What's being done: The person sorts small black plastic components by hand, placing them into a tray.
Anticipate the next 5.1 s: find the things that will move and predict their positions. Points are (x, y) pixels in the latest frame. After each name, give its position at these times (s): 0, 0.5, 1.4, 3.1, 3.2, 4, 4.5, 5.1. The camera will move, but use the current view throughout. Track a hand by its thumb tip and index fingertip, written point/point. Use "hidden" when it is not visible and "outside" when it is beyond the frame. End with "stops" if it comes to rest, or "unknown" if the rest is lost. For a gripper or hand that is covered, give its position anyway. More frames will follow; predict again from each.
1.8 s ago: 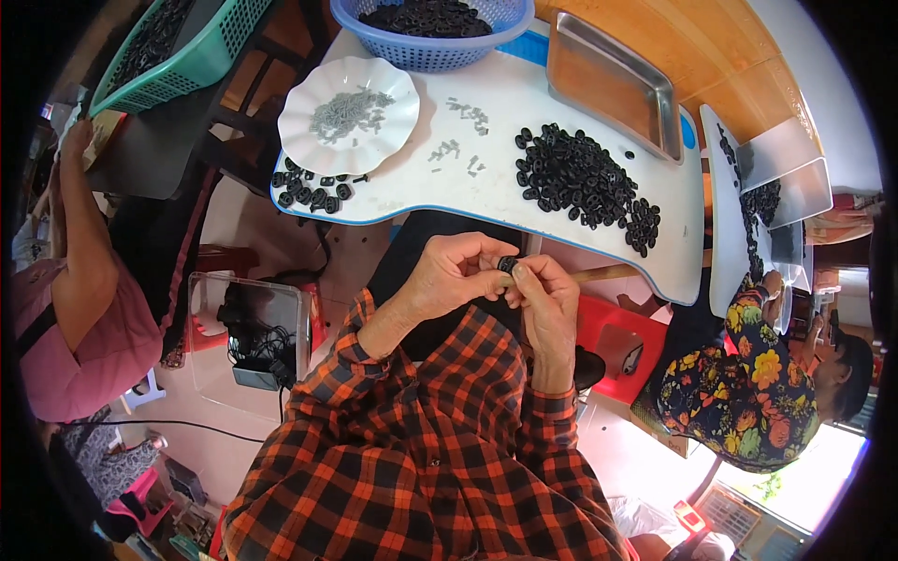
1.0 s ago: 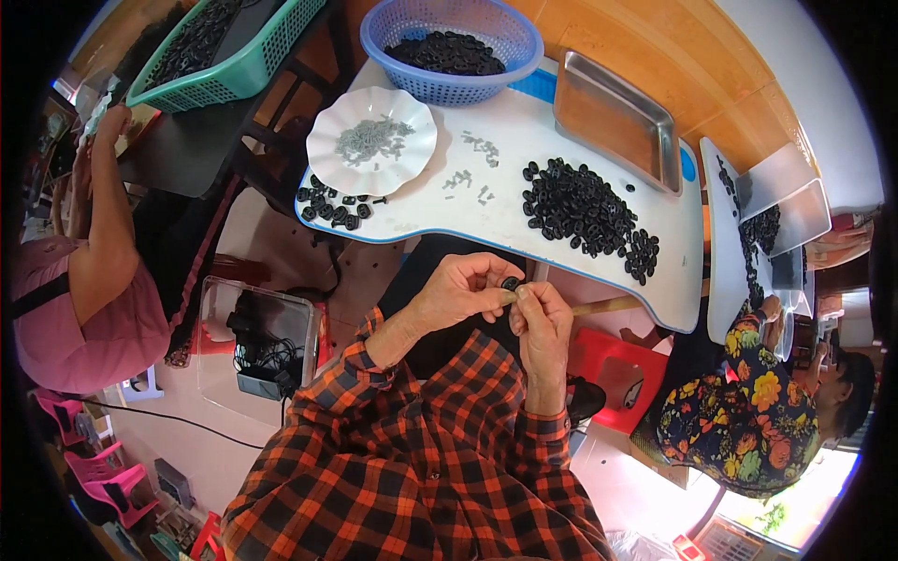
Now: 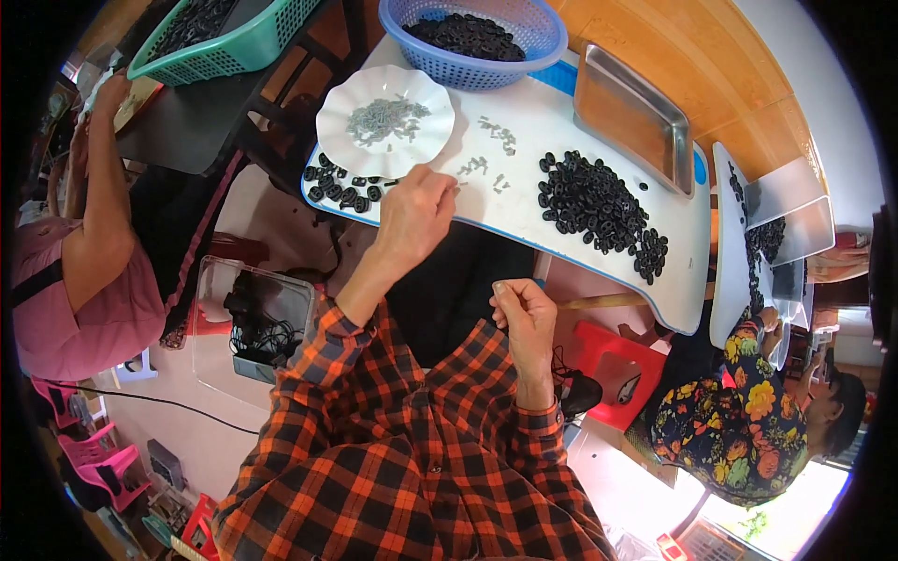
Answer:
left hand: (452, 189)/(451, 182) (453, 192)/(455, 185) (511, 290)/(517, 289) (506, 279)/(509, 279) stops
right hand: (502, 287)/(497, 289) (495, 287)/(490, 291) (524, 285)/(522, 279) (565, 236)/(570, 227) (561, 236)/(566, 227) (568, 229)/(572, 222) (552, 233)/(555, 226) (559, 227)/(569, 228)

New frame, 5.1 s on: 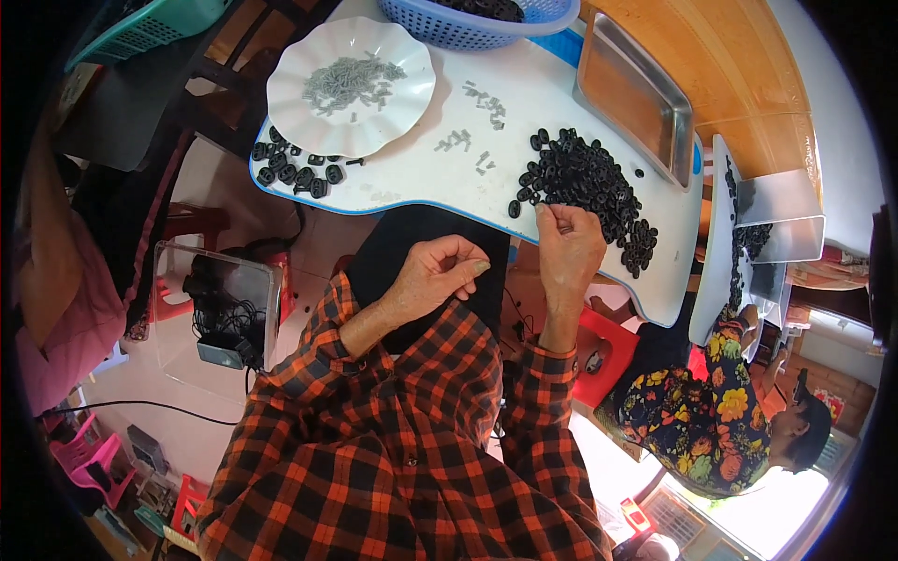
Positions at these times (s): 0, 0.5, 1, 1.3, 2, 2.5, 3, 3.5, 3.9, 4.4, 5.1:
small black plastic insert: hidden (543, 200) (542, 197) (525, 226) (484, 248) (483, 249) (481, 250) (476, 258) (488, 257) stops
left hand: (483, 266)/(486, 264) (481, 264)/(485, 263) (473, 254)/(482, 257) (466, 243)/(480, 246) (462, 240)/(477, 244) (463, 244)/(476, 249) (464, 244)/(475, 251) (467, 253)/(469, 258) (472, 252)/(479, 258) stops
right hand: (545, 210)/(556, 212) (546, 207)/(553, 205) (545, 205)/(553, 203) (530, 233)/(536, 229) (488, 256)/(490, 243) unknown

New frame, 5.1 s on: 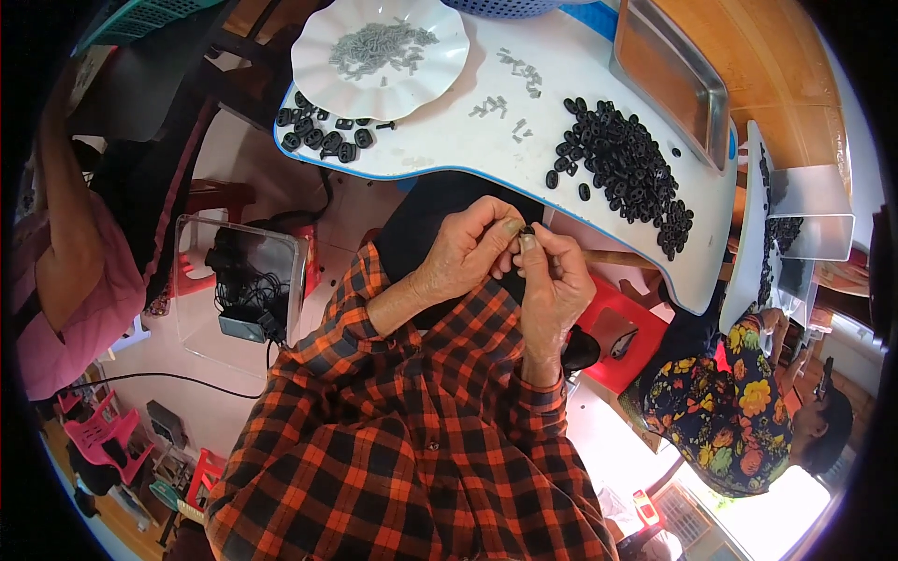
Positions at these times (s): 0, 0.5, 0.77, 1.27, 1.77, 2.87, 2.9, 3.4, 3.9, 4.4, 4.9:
small black plastic insert: (528, 230) (525, 236) (525, 229) (530, 230) (555, 233) (580, 225) (582, 227) (570, 222) (559, 219) stops
black plastic cord-lock shell: (551, 180) (551, 180) (551, 180) (551, 180) (552, 177) (553, 211) (554, 213) (547, 211) (539, 213) stops
left hand: (514, 224)/(517, 232) (516, 227)/(516, 233) (512, 219)/(513, 228) (517, 225)/(519, 232) (550, 189)/(544, 171) (542, 205)/(557, 203) (541, 205)/(557, 204) (542, 220)/(553, 196) (539, 230)/(548, 200) stops
right hand: (530, 241)/(533, 232) (526, 244)/(530, 238) (528, 240)/(532, 229) (532, 239)/(531, 237) (555, 239)/(554, 237) (580, 233)/(579, 228) (581, 233)/(579, 228) (571, 231)/(570, 225) stops

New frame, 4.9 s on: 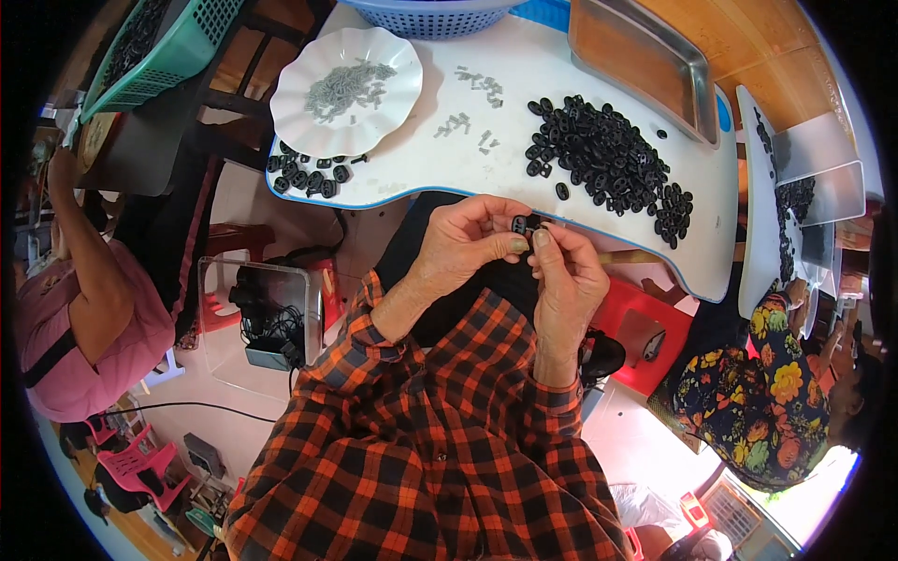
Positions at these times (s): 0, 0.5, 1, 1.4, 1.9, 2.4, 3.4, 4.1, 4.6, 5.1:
black plastic cord-lock shell: (519, 224) (520, 227) (522, 230) (522, 232) (522, 236) (520, 242) (520, 262) (522, 255) (469, 86) hidden
left hand: (519, 239)/(524, 210) (521, 242)/(527, 214) (521, 247)/(528, 219) (520, 247)/(526, 222) (518, 250)/(526, 226) (517, 259)/(526, 235) (516, 272)/(523, 252) (523, 271)/(533, 249) (477, 104)/(473, 75) (477, 95)/(475, 88)
right hand: (544, 235)/(545, 229) (543, 236)/(544, 230) (540, 238)/(539, 233) (536, 238)/(536, 233) (539, 241)/(533, 235) (533, 245)/(530, 244) (528, 264)/(532, 263) (534, 259)/(534, 259) (515, 249)/(512, 251) (503, 249)/(500, 250)

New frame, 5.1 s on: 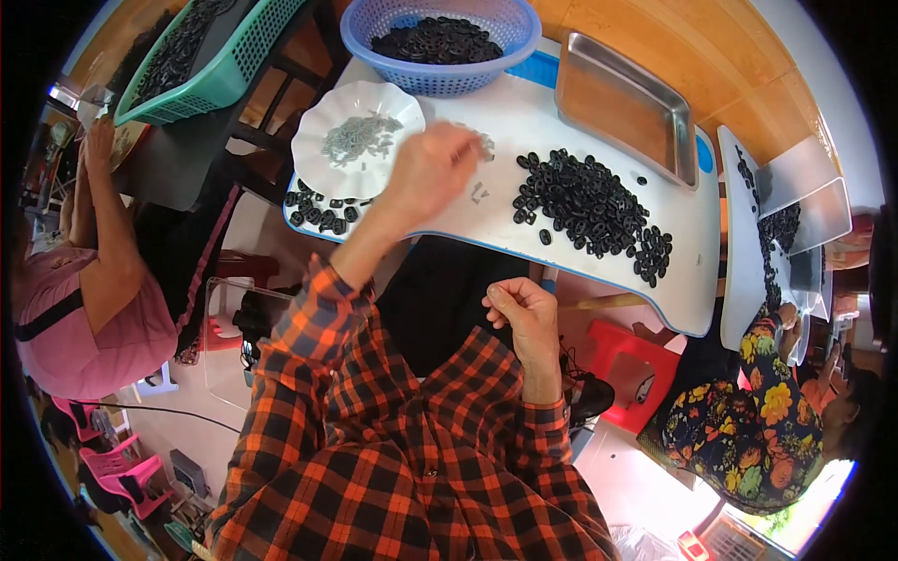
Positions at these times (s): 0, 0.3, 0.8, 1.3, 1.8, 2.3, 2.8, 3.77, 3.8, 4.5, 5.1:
left hand: (476, 152)/(474, 146) (524, 224)/(524, 215) (523, 238)/(522, 229) (519, 241)/(526, 229) (520, 254)/(519, 241) (507, 258)/(508, 261) (497, 259)/(498, 279) (459, 193)/(454, 190) (460, 192)/(456, 190) (494, 268)/(493, 266) (510, 287)/(519, 280)

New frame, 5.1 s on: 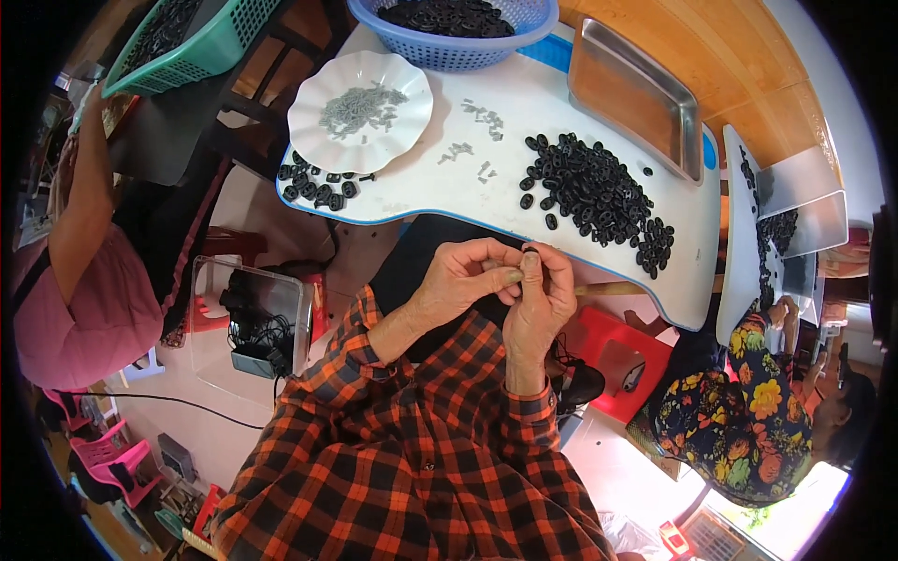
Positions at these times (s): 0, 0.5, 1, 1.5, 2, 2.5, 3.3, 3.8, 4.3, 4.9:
small black plastic insert: (528, 247) (529, 254) (517, 252) (513, 253) (512, 254) (511, 253) (510, 251) (510, 252) (514, 260) (514, 260)
left hand: (514, 269)/(523, 262) (499, 247)/(508, 253) (496, 244)/(508, 254) (494, 243)/(506, 254) (494, 243)/(504, 255) (494, 241)/(503, 254) (493, 240)/(503, 253) (493, 244)/(499, 256) (499, 255)/(505, 262) (498, 253)/(501, 255)
right hand: (531, 257)/(532, 250) (533, 261)/(536, 249) (523, 262)/(524, 248) (519, 261)/(519, 248) (517, 261)/(518, 248) (514, 262)/(519, 250) (516, 259)/(519, 245) (511, 264)/(518, 253) (516, 273)/(520, 261) (517, 271)/(522, 256)

